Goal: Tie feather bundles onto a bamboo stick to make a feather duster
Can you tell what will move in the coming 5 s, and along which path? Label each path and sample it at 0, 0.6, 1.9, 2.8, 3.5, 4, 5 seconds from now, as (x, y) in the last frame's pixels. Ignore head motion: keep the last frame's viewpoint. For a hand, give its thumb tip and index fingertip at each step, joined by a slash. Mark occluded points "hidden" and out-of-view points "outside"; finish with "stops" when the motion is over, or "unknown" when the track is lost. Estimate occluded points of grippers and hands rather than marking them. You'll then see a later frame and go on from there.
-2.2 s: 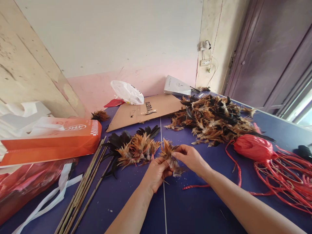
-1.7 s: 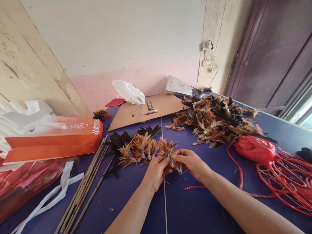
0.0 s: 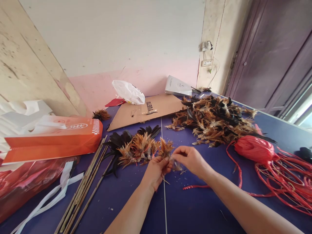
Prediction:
right hand: (174, 156)/(175, 158) (181, 146)/(182, 147) (176, 150)/(178, 154) (175, 151)/(175, 154) (178, 153)/(177, 150) (176, 155)/(175, 156) (183, 143)/(185, 145)

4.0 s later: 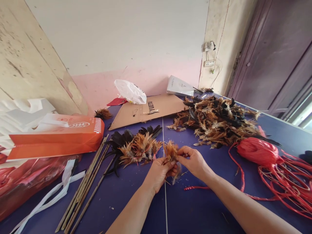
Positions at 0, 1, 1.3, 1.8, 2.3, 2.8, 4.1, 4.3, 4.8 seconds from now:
small brown feather bundle: (171, 153) (165, 150) (165, 150) (163, 148) (165, 149) (164, 149) (171, 154) (172, 157) (178, 155)
left hand: (176, 161)/(176, 162) (168, 156)/(169, 156) (171, 158)/(171, 158) (168, 155)/(168, 155) (170, 156)/(169, 157) (168, 156)/(169, 156) (179, 162)/(179, 163) (181, 164)/(181, 166) (183, 167)/(186, 170)
right hand: (177, 156)/(176, 157) (185, 144)/(187, 146) (174, 156)/(173, 158) (174, 158)/(171, 157) (174, 158)/(173, 159) (176, 159)/(172, 154) (176, 158)/(172, 158) (177, 161)/(174, 162) (174, 162)/(175, 164)

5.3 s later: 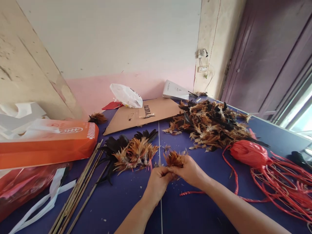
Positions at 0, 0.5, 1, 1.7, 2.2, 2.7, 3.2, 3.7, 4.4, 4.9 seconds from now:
small brown feather bundle: (174, 160) (171, 159) (152, 150) (155, 152) (159, 154) (159, 153) (160, 152) (161, 153) (142, 147) (152, 151)
single brown feather: hidden hidden hidden (171, 145) (164, 156) hidden hidden hidden hidden hidden
single brown feather: hidden hidden hidden hidden hidden hidden hidden hidden (192, 148) (181, 142)
left hand: (178, 172)/(179, 176) (174, 169)/(175, 173) (157, 156)/(158, 157) (160, 159)/(161, 159) (165, 162)/(167, 162) (164, 161)/(164, 162) (165, 162)/(165, 163) (167, 163)/(168, 164) (148, 152)/(149, 151) (158, 157)/(160, 156)
right hand: (170, 168)/(169, 168) (174, 156)/(174, 157) (180, 134)/(178, 133) (171, 145)/(175, 149) (165, 156)/(168, 159) (165, 155)/(168, 160) (164, 159)/(167, 161) (165, 157)/(168, 161) (197, 146)/(196, 147) (183, 140)/(182, 142)

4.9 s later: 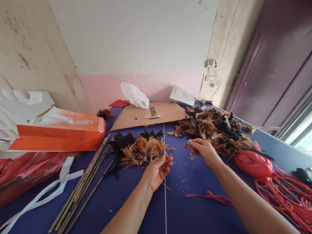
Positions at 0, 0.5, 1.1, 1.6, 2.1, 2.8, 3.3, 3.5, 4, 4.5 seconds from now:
small brown feather bundle: (160, 150) (165, 152) (167, 151) (168, 154) (170, 154) (160, 151) (148, 145) (148, 145) (150, 146) (153, 148)
single brown feather: (188, 145) (173, 157) hidden hidden hidden hidden hidden hidden hidden hidden
single gray-brown feather: hidden hidden hidden hidden hidden hidden (164, 168) (164, 168) (164, 166) (174, 159)
left hand: (165, 157)/(167, 156) (168, 158)/(170, 157) (172, 159)/(174, 159) (173, 162)/(175, 162) (175, 163)/(175, 165) (167, 157)/(167, 157) (153, 150)/(154, 150) (154, 150)/(155, 149) (158, 152)/(159, 151) (161, 154)/(162, 154)
right hand: (190, 143)/(189, 145) (179, 157)/(178, 156) (179, 163)/(178, 166) (175, 161)/(176, 165) (176, 160)/(177, 162) (202, 149)/(201, 149) (194, 153)/(194, 156) (188, 157)/(188, 162) (169, 171)/(171, 173) (180, 155)/(181, 160)

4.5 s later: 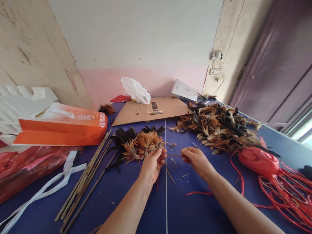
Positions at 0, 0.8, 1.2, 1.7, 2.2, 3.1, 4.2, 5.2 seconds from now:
small brown feather bundle: (155, 143) (167, 146) (162, 145) (167, 147) (172, 149) (169, 146) (167, 142) (148, 134)
left hand: (162, 150)/(163, 149) (172, 154)/(174, 154) (170, 153)/(171, 152) (173, 155)/(174, 156) (177, 158)/(177, 160) (173, 154)/(178, 152) (170, 151)/(172, 152) (153, 141)/(154, 142)
right hand: (182, 151)/(183, 155) (181, 160)/(179, 158) (179, 158)/(179, 161) (177, 156)/(176, 160) (177, 158)/(177, 158) (173, 158)/(170, 166) (172, 161)/(174, 161) (161, 178)/(164, 176)

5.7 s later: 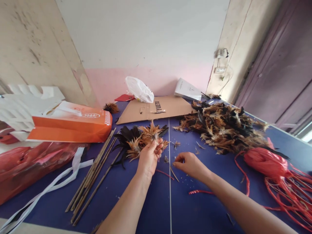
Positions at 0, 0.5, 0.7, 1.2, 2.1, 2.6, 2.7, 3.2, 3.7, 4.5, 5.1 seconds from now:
small brown feather bundle: (153, 133) (150, 133) (157, 134) (175, 144) (173, 143) (160, 136) (160, 136) (173, 141) (166, 138) (179, 147) (179, 150)
short red plastic tying strip: (164, 174) (173, 174) (182, 157) (186, 167) (188, 149) (211, 140) (200, 155) (179, 164) (185, 147) (186, 157) (181, 161)
thin red plastic strand: hidden hidden hidden hidden hidden (163, 165) (163, 165) (186, 186) stops
left hand: (157, 141)/(158, 141) (155, 139)/(155, 139) (162, 143)/(163, 142) (178, 154)/(180, 153) (175, 152)/(176, 152) (163, 146)/(164, 144) (163, 145)/(164, 144) (176, 151)/(177, 150) (172, 148)/(173, 147) (182, 156)/(182, 160) (177, 160)/(176, 167)
right hand: (175, 164)/(175, 165) (164, 161)/(163, 164) (179, 152)/(182, 158) (181, 156)/(183, 159) (189, 151)/(190, 154) (207, 141)/(210, 144) (197, 152)/(199, 154) (180, 160)/(176, 157) (187, 153)/(188, 158) (187, 159)/(185, 163) (185, 162)/(185, 167)

